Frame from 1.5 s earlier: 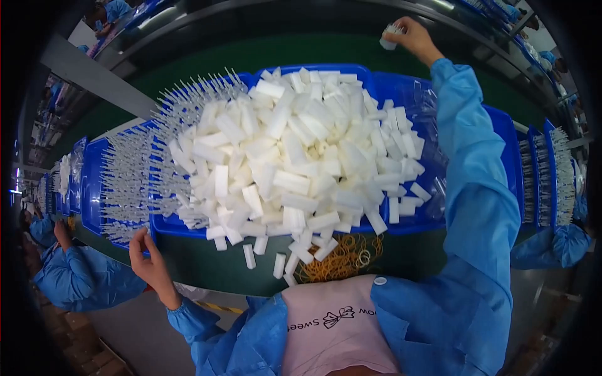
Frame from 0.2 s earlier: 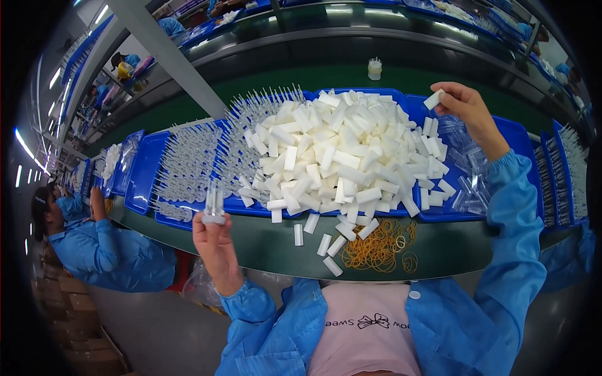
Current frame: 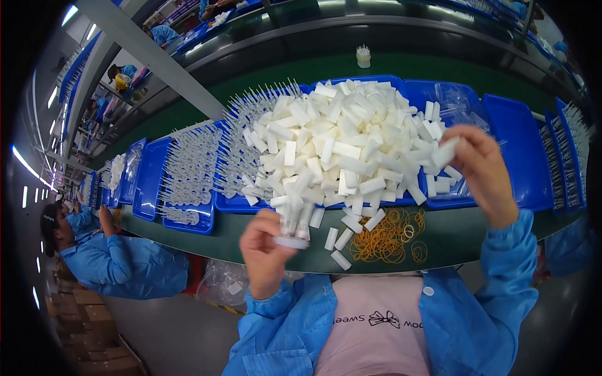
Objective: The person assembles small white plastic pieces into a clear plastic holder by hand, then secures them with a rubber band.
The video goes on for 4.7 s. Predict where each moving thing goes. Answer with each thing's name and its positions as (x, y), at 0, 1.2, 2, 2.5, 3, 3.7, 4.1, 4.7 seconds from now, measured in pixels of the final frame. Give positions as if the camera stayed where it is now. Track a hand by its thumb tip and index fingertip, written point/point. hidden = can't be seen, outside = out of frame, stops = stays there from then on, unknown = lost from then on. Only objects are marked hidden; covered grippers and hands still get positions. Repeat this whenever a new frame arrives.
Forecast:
pronged plastic holder: (293, 230) (396, 246) (399, 238) (416, 235) (416, 238) (415, 234) (403, 219) (417, 225)
white foam piece: (446, 152) (409, 242) (408, 236) (426, 234) (425, 237) (425, 239) hidden hidden
white foam piece: hidden hidden (460, 177) (441, 204) (439, 211) (428, 223) (411, 213) (425, 222)
left hand: (295, 244)/(280, 235) (386, 260)/(389, 241) (384, 251)/(390, 237) (401, 249)/(415, 239) (395, 253)/(416, 244) (402, 241)/(408, 223) (392, 228)/(396, 217) (401, 237)/(412, 225)
right hand: (458, 145)/(444, 135) (416, 236)/(412, 232) (459, 176)/(456, 166) (455, 192)/(441, 189) (449, 193)/(442, 200) (435, 222)/(442, 194) (447, 179)/(449, 173) (460, 178)/(451, 170)

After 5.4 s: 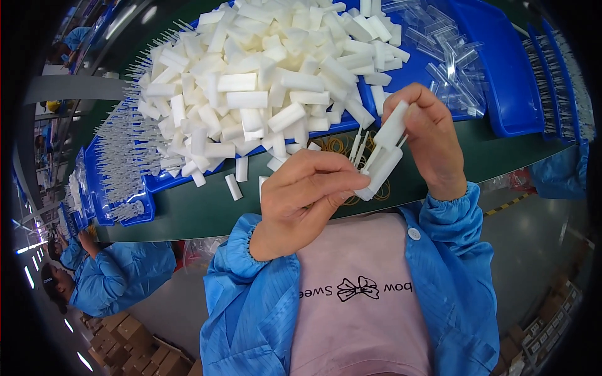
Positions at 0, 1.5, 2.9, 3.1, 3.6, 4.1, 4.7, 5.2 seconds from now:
pronged plastic holder: (369, 174) (341, 165) (356, 186) (360, 186) (359, 182) (347, 161) (366, 178) (374, 184)
white foam piece: (382, 170) (351, 159) (371, 180) (378, 181) (378, 186) (361, 155) (381, 176) (386, 185)
white foam piece: (392, 125) (335, 152) (347, 167) (352, 166) (358, 158) (335, 143) (355, 160) (362, 168)
white foam piece: hidden (384, 102) (382, 141) (370, 164) (370, 172) (350, 149) (375, 170) hidden
white foam piece: hidden hidden hidden (397, 102) (397, 102) (396, 99) (410, 109) (394, 141)
left hand: (346, 190)/(364, 178) (318, 177)/(326, 163) (333, 212)/(351, 193) (341, 213)/(357, 197) (344, 196)/(335, 159) (324, 179)/(336, 163) (339, 203)/(358, 187) (342, 215)/(370, 201)
right hand: (417, 101)/(398, 99) (391, 122)/(390, 101) (394, 126)/(389, 125) (380, 148)/(378, 148) (385, 166)/(383, 159) (400, 103)/(400, 92) (420, 102)/(405, 100) (403, 127)/(396, 118)

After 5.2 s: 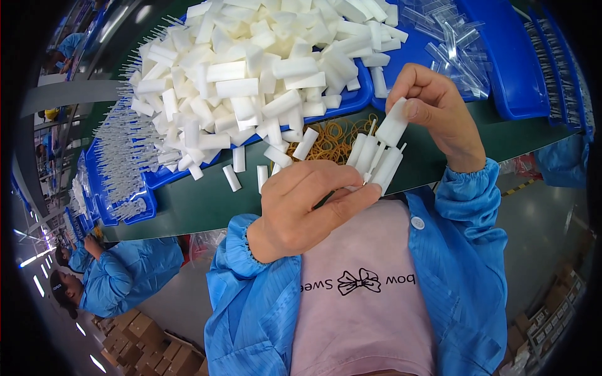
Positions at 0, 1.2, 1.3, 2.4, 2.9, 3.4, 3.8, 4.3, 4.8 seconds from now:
pronged plastic holder: (373, 169) (373, 158) (374, 157) (374, 156) (375, 159) (374, 145) (347, 148) (347, 144) (354, 153)
white foam piece: (393, 122) (381, 156) (381, 156) (381, 152) hidden hidden hidden hidden hidden
left hand: (342, 203)/(370, 187) (358, 169)/(357, 106) (359, 168)/(357, 106) (353, 143)/(366, 118) (351, 145)/(371, 124) (369, 170)/(354, 107) (323, 143)/(342, 103) (320, 130)/(335, 99) (330, 146)/(331, 105)
right hand: (402, 108)/(394, 99) (398, 174)/(396, 134) (398, 175)/(396, 136) (399, 179)/(390, 137) (387, 176)/(383, 93) (382, 169)/(399, 83) (433, 80)/(430, 64) (407, 93)/(404, 82) (425, 78)/(417, 67)

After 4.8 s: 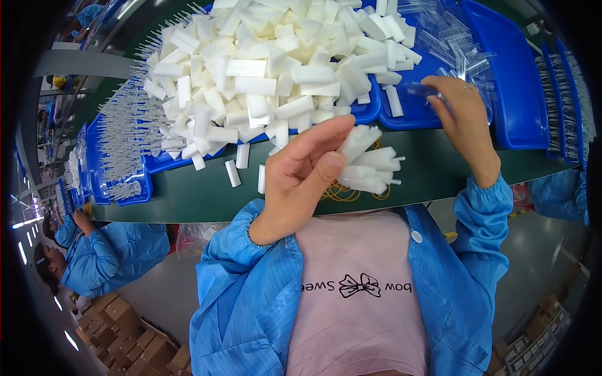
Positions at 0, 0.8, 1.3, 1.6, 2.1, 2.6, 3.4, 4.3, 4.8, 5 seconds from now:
pronged plastic holder: (359, 164) (365, 166) (357, 166) (356, 169) (353, 179) (356, 171) (362, 166) (373, 177) (322, 148) (324, 146)
clear plastic sleeve: (420, 89) (411, 170) (411, 177) (405, 175) (388, 176) (378, 166) (418, 173) (389, 191) (345, 163) (346, 162)
left hand: (338, 155)/(342, 116) (355, 185)/(358, 156) (351, 181)/(355, 160) (350, 182)/(358, 166) (343, 185)/(354, 171) (348, 174)/(356, 137) (352, 196)/(340, 144) (357, 213)/(349, 160) (301, 184)/(283, 125) (306, 184)/(287, 125)
right hand: (433, 101)/(427, 89) (431, 164)/(426, 155) (434, 170)/(436, 159) (424, 169)/(428, 161) (411, 163)/(407, 164) (401, 156)/(400, 156) (439, 171)/(435, 157) (409, 210)/(423, 187) (442, 95)/(451, 82) (440, 97)/(450, 86)

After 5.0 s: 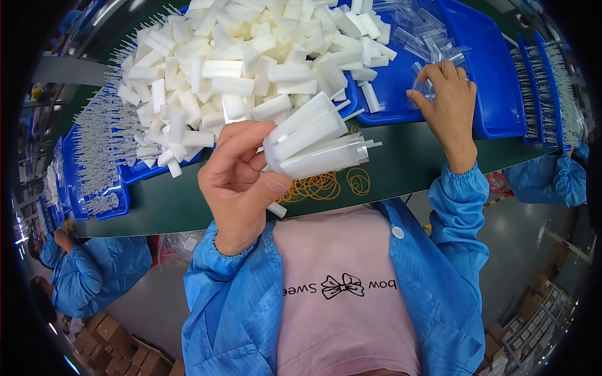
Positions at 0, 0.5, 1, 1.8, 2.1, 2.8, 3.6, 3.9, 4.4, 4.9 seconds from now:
pronged plastic holder: (304, 144) (338, 156) (339, 157) (329, 169) (342, 158) (366, 177) (353, 166) (341, 151) (344, 155) (347, 164)
clear plastic sleeve: (326, 158) (363, 173) (358, 171) (361, 170) (362, 170) hidden hidden hidden hidden hidden
clear plastic sleeve: (425, 85) (441, 127) (403, 142) (381, 159) (403, 153) (378, 185) (366, 176) (354, 160) (357, 165) (362, 177)
clear plastic sleeve: hidden hidden hidden hidden hidden hidden hidden hidden (435, 136) (428, 147)
left hand: (288, 183)/(265, 124) (325, 197)/(304, 138) (336, 193)/(318, 146) (332, 180)/(333, 156) (346, 204)/(308, 118) (342, 207)/(339, 165) (327, 194)/(332, 138) (321, 183)/(314, 122) (318, 185)/(321, 139) (322, 194)/(330, 156)
right hand: (416, 92)/(426, 81) (453, 135)/(462, 84) (415, 154)/(423, 105) (400, 180)/(404, 131) (421, 155)/(423, 125) (401, 197)/(414, 177) (393, 174)/(394, 145) (420, 85)/(424, 61) (449, 127)/(447, 104) (437, 138)/(434, 119)

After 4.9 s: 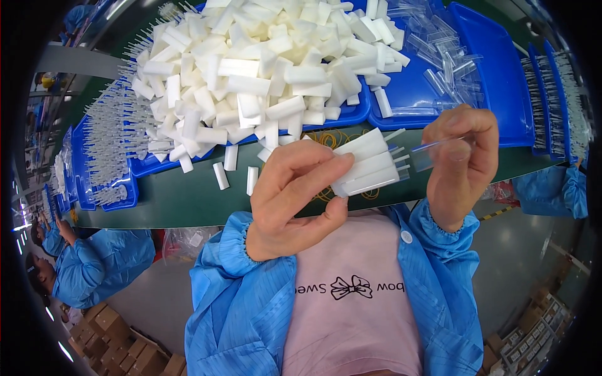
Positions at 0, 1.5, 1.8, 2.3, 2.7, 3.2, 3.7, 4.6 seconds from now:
pronged plastic holder: (360, 166) (357, 149) (347, 144) (361, 121) (365, 134) (355, 130) (373, 142) (349, 125)
clear plastic sleeve: (440, 152) (385, 136) (376, 128) (403, 115) (414, 116) (416, 131) (402, 152) (366, 138)
left hand: (334, 195)/(345, 158) (341, 152)/(347, 127) (344, 148)/(328, 101) (340, 151)/(320, 102) (346, 164)/(335, 113) (340, 160)/(322, 114) (354, 176)/(341, 130) (335, 160)/(304, 97)
right hand: (450, 143)/(446, 125) (403, 129)/(387, 120) (406, 112)/(383, 114) (444, 100)/(409, 93) (441, 116)/(435, 103) (439, 127)/(437, 114) (424, 153)/(432, 137) (441, 77)/(441, 61)

